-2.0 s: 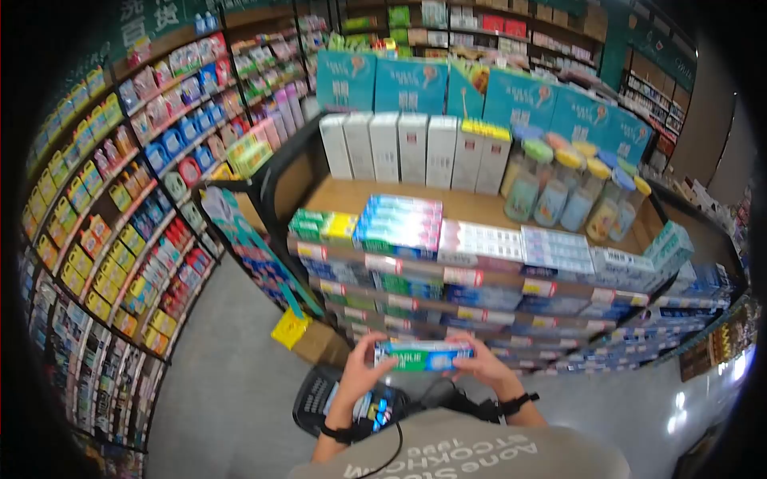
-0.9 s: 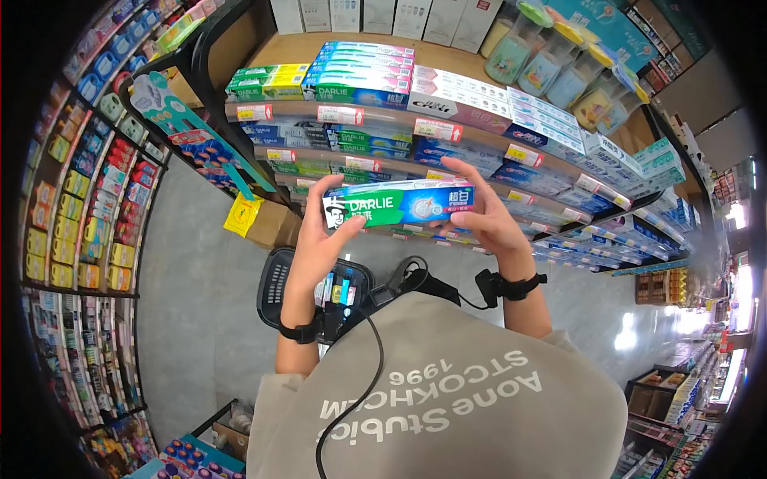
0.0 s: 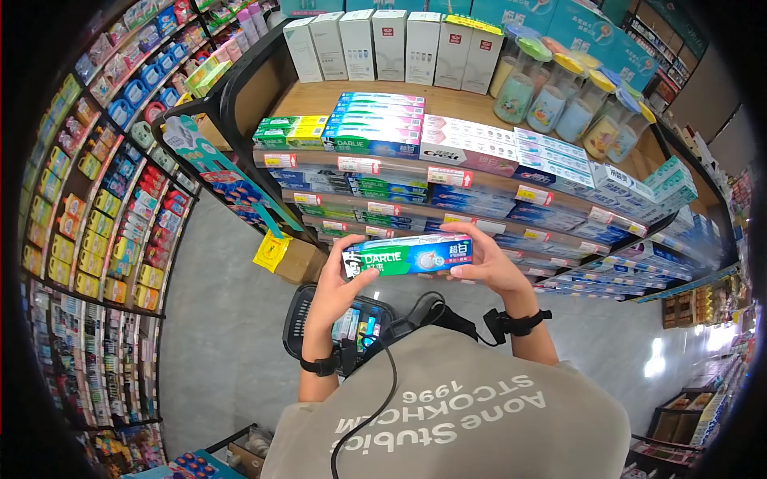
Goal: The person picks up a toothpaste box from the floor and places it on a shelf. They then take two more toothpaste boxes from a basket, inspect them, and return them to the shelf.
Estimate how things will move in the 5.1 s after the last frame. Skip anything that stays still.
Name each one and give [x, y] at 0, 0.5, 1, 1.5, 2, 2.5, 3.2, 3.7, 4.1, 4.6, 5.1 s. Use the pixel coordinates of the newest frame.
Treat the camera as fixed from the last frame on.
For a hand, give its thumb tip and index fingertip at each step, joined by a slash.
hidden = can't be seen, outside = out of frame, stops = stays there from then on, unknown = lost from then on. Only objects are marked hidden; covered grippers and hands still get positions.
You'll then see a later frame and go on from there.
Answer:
green and blue Darlie toothpaste box: [407, 256] [399, 261] [409, 262] [410, 263] [399, 260] [406, 259] [409, 262] [431, 261] [427, 263] stops
left hand: [376, 272]/[363, 239] [367, 276]/[345, 236] [380, 274]/[362, 239] [381, 273]/[367, 240] [369, 273]/[354, 239] [374, 270]/[360, 238] [382, 274]/[363, 246] [401, 276]/[386, 246] [396, 279]/[379, 247] stops
right hand: [450, 274]/[442, 229] [446, 280]/[434, 236] [452, 282]/[445, 238] [452, 285]/[446, 241] [441, 281]/[434, 240] [441, 279]/[438, 236] [445, 279]/[442, 234] [465, 277]/[465, 238] [461, 280]/[462, 241] stops

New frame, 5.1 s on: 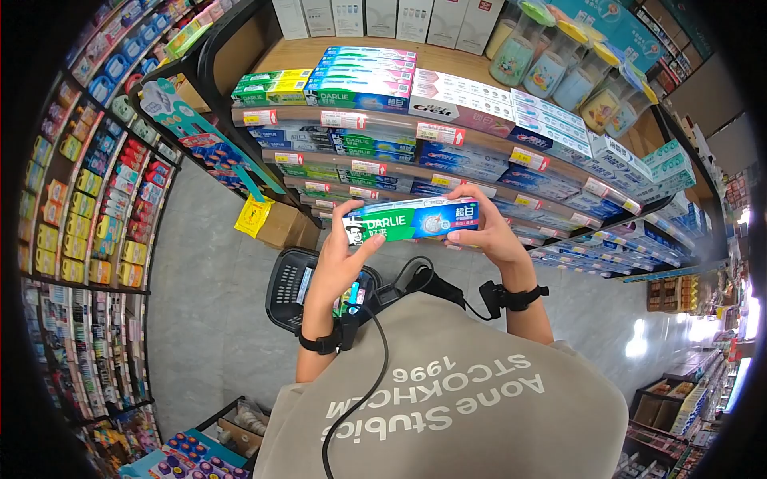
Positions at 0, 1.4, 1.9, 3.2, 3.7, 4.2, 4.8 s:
green and blue Darlie toothpaste box: [411, 220] [410, 219] [414, 220] [415, 204] [376, 83] [349, 68] [353, 71]
left hand: [381, 236]/[360, 206] [362, 231]/[344, 195] [433, 436]/[471, 430] [322, 250]/[303, 276] [314, 261]/[314, 280] [281, 287]/[289, 300] [287, 278]/[293, 290]
right hand: [449, 241]/[450, 199] [448, 233]/[450, 198] [444, 233]/[448, 202] [451, 218]/[455, 189] [409, 97]/[412, 74] [379, 72]/[379, 47] [390, 84]/[389, 61]

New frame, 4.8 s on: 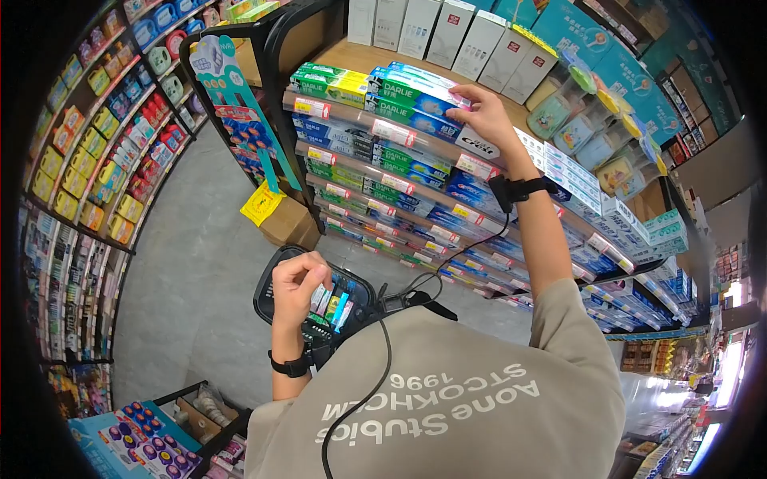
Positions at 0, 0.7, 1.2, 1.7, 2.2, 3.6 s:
left hand: [325, 267]/[325, 281] [296, 256]/[298, 269] [274, 248]/[277, 262] [258, 280]/[264, 287] [320, 317]/[323, 323] [342, 326]/[336, 325]
right hand: [449, 112]/[452, 91] [448, 122]/[450, 90] [445, 126]/[447, 91] [446, 167]/[443, 161] [389, 271]/[388, 273] [407, 293]/[406, 297]

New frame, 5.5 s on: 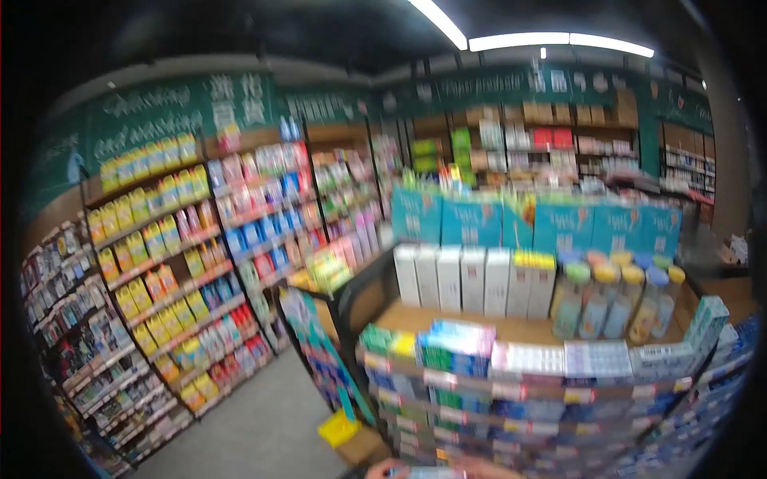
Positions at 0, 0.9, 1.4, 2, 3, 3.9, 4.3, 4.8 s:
green and blue Darlie toothpaste box: [425, 473] [444, 449] [441, 451] [450, 452] [435, 460] [437, 461] [441, 459] [442, 457]
left hand: [404, 473]/[401, 464] [420, 467]/[404, 437] [404, 457]/[387, 436] [394, 460]/[382, 443] [407, 459]/[400, 437] [411, 461]/[402, 440] stops
right hand: [460, 470]/[450, 465] [482, 452]/[485, 421] [484, 440]/[470, 446] [491, 441]/[478, 448] [470, 463]/[468, 449] [471, 464]/[469, 450] [474, 463]/[472, 447] [475, 459]/[474, 445]

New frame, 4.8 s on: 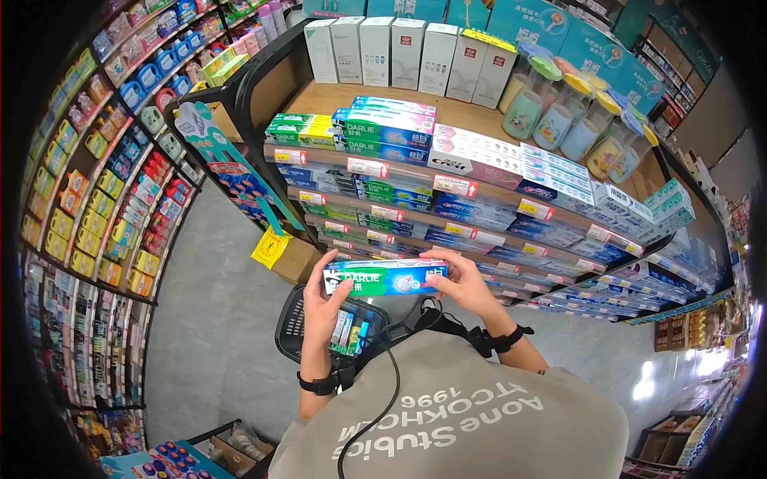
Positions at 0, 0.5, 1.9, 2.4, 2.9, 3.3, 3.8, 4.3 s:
green and blue Darlie toothpaste box: [386, 278] [387, 284] [394, 288] [393, 287] [397, 293] [393, 286] stops
left hand: [352, 283]/[338, 253] [355, 290]/[342, 263] [379, 319]/[314, 248] [381, 323]/[304, 242] [385, 330]/[296, 242] [378, 319]/[354, 276] [374, 317]/[348, 284] unknown
right hand: [427, 278]/[422, 258] [429, 286]/[423, 265] [429, 296]/[437, 268] [428, 295]/[435, 265] [427, 314]/[432, 240] [423, 302]/[431, 265] [420, 299]/[430, 264] [416, 296]/[425, 263]

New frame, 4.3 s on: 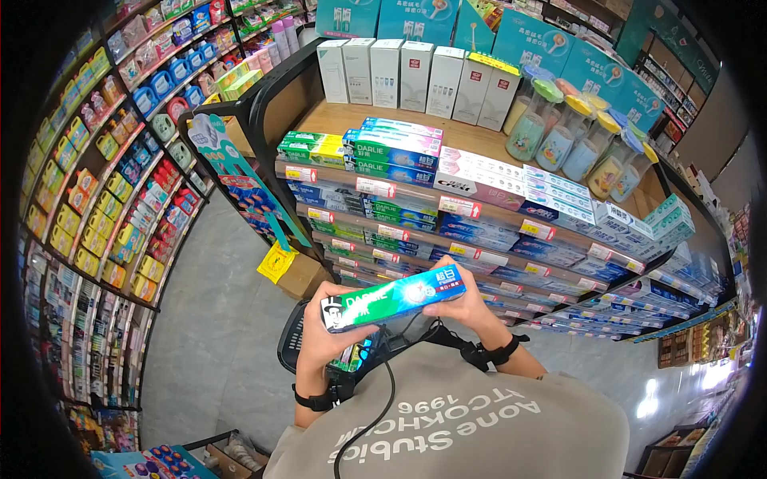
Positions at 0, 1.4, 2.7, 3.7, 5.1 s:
green and blue Darlie toothpaste box: [393, 298] [394, 297] [400, 299] [399, 297] [408, 292]
right hand: [420, 311]/[430, 281] [421, 310]/[431, 281] [426, 312]/[436, 284] [424, 311]/[433, 282] [433, 309]/[446, 279]

